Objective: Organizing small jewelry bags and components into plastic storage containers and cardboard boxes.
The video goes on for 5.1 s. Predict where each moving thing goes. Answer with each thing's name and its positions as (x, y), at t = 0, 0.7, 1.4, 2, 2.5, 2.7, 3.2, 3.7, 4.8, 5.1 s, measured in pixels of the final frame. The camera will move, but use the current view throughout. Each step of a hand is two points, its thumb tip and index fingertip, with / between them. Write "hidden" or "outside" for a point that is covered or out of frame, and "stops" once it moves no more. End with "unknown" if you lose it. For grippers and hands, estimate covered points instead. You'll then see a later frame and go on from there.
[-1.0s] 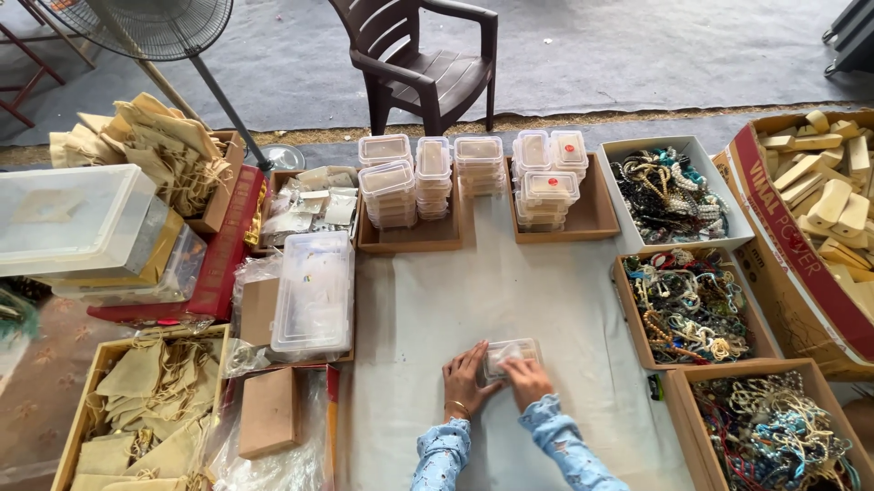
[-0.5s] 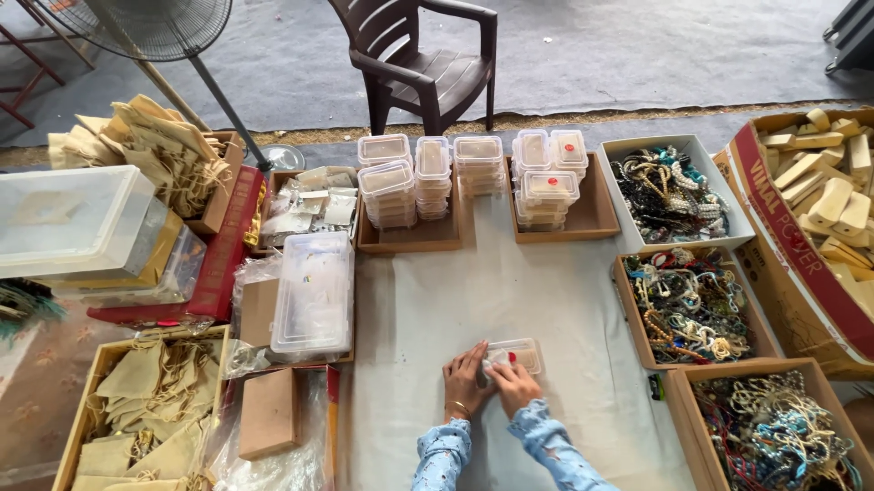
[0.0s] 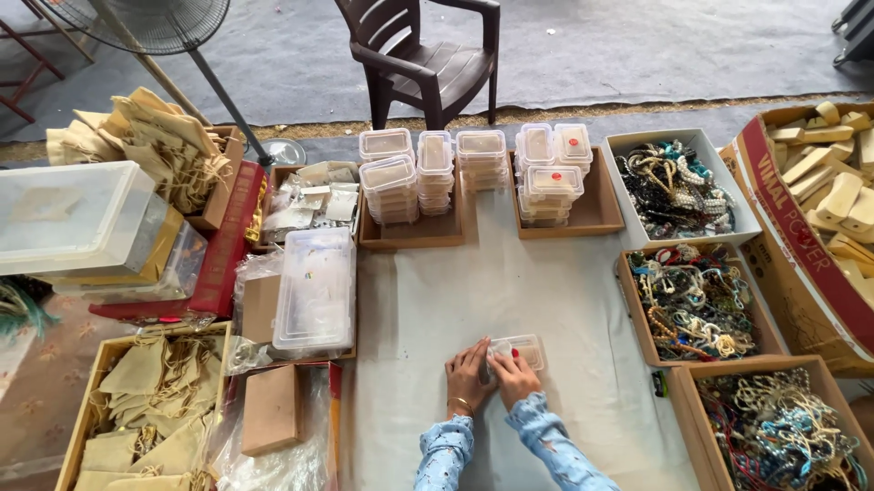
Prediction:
white wiping cloth: (498, 355) (530, 333) (521, 338) (517, 351) (532, 337) (506, 357) (497, 358) (509, 354) (591, 372) (591, 372)
left hand: (501, 378)/(487, 337) (506, 382)/(487, 336) (505, 380)/(487, 335) (506, 381)/(486, 335) (508, 384)/(486, 336) (504, 382)/(485, 336) (500, 380)/(486, 338) (506, 384)/(485, 338) (509, 380)/(501, 339) (522, 387)/(501, 347)
right hand: (504, 372)/(493, 355) (525, 353)/(513, 339) (518, 356)/(508, 342) (514, 369)/(504, 353) (521, 356)/(514, 341) (511, 378)/(499, 361) (499, 376)/(489, 360) (514, 368)/(504, 355) (552, 383)/(561, 363) (538, 371)/(553, 360)

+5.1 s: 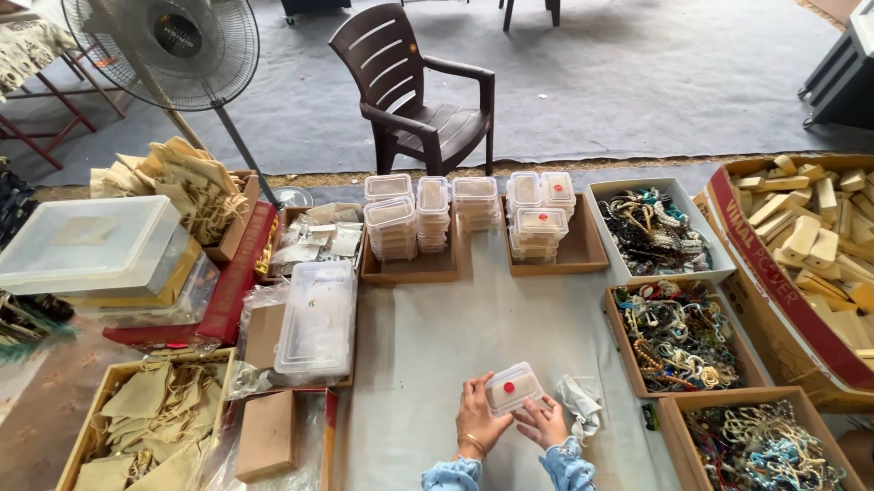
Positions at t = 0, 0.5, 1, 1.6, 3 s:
small clear plastic container with red sticker: (513, 389) (517, 399) (490, 334) (481, 217) (518, 177)
white wiping cloth: (580, 405) (580, 405) (575, 384) stops
left hand: (510, 413)/(489, 373) (497, 408)/(485, 388) (472, 347)/(464, 339) (470, 227)/(457, 227) (516, 185)/(501, 187)
right hand: (528, 402)/(543, 392) (534, 399)/(540, 384) (554, 391)/(560, 381) stops

